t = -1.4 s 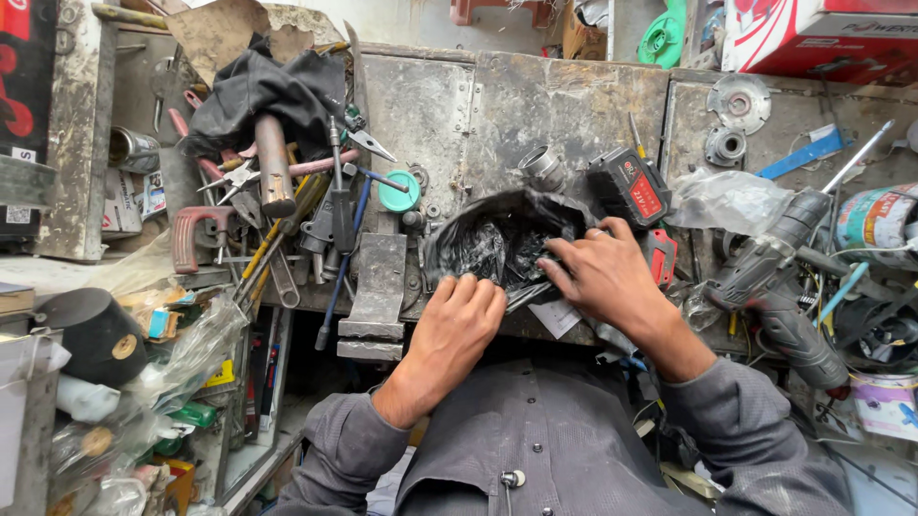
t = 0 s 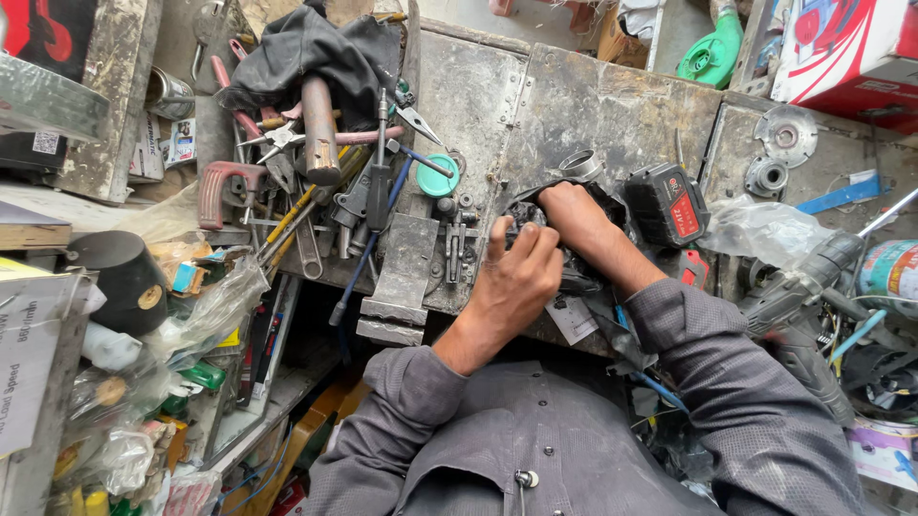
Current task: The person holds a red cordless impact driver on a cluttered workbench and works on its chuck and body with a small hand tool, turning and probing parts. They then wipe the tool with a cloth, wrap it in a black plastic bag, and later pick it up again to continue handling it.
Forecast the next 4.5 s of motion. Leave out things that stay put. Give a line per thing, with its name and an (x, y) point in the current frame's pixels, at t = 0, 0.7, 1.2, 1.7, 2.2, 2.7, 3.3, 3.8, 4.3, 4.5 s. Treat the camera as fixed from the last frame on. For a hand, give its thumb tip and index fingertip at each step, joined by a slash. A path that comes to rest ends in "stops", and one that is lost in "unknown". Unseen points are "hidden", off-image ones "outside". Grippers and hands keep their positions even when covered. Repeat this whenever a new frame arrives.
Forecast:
black plastic bag: (562, 244) (618, 214) (632, 188) (489, 191) (399, 267) (358, 343) (418, 435) (438, 392) (416, 387) (403, 378)
bunch of small dark screws: hidden hidden hidden (616, 192) (567, 194) (529, 195) (535, 208) stops
left hand: (547, 258)/(544, 263) (746, 317)/(736, 306) (727, 274)/(712, 272) (450, 187)/(444, 177) (291, 293)/(293, 280) (259, 359)/(261, 348) (338, 391)/(361, 368) (462, 395)/(427, 352) (402, 397)/(399, 370) (399, 376)/(413, 376)
right hand: (535, 205)/(537, 204) (560, 200)/(563, 213) (567, 155)/(554, 173) (679, 144)/(610, 154) (554, 179)/(536, 171) (524, 201)/(516, 189) (478, 414)/(466, 311) (446, 385)/(428, 372) (483, 365)/(470, 348) (510, 351)/(498, 336)

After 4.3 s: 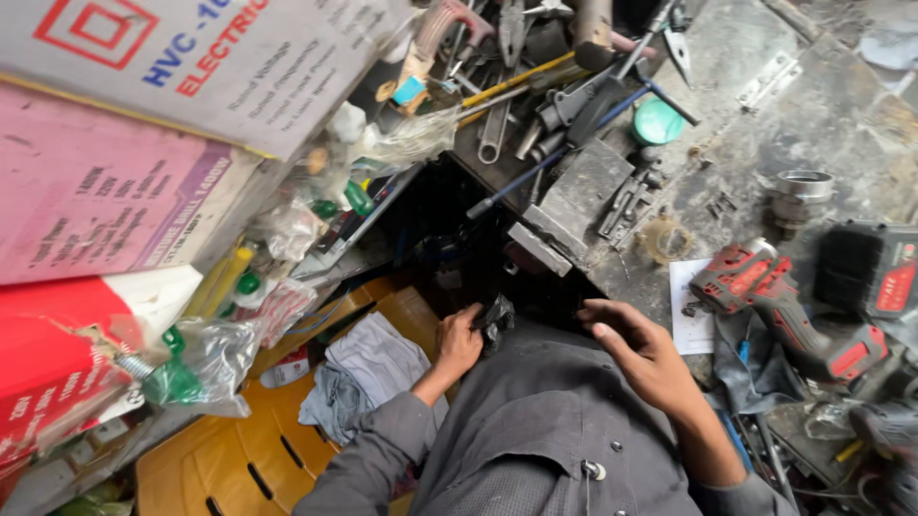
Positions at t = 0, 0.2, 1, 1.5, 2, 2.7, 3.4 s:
black plastic bag: (496, 318) (480, 304) hidden hidden hidden hidden hidden
left hand: (478, 320)/(486, 295) (476, 301)/(488, 308) (430, 238)/(360, 211) (507, 310)/(490, 310) (542, 347)/(544, 332) (651, 339)/(658, 326) (751, 331)/(784, 292)
right hand: (596, 330)/(584, 307) (619, 330)/(608, 312) (628, 337)/(620, 321) (687, 372)/(695, 356) (766, 389)/(784, 380) (820, 411)/(840, 402) (849, 457)/(865, 455)

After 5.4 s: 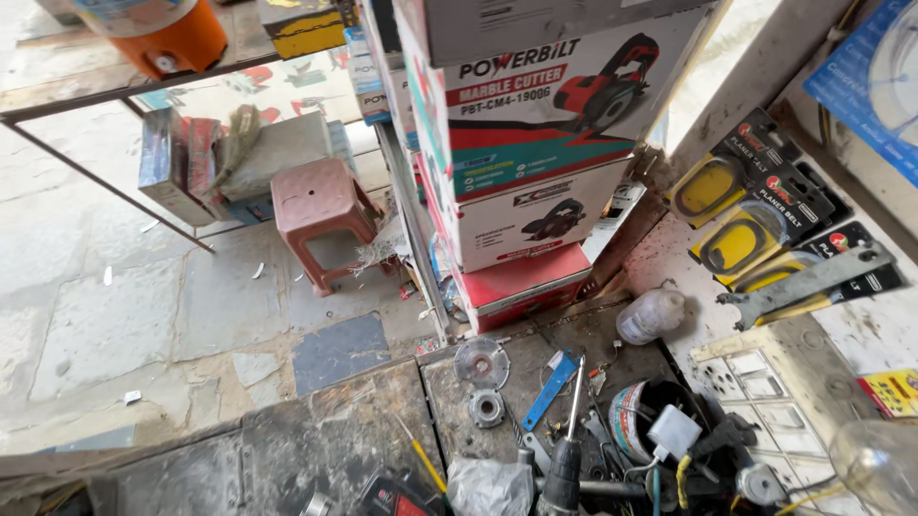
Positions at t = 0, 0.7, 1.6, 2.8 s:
left hand: (383, 497)/(354, 470) outside outside outside
right hand: (561, 511)/(574, 491) outside/(578, 510) outside outside

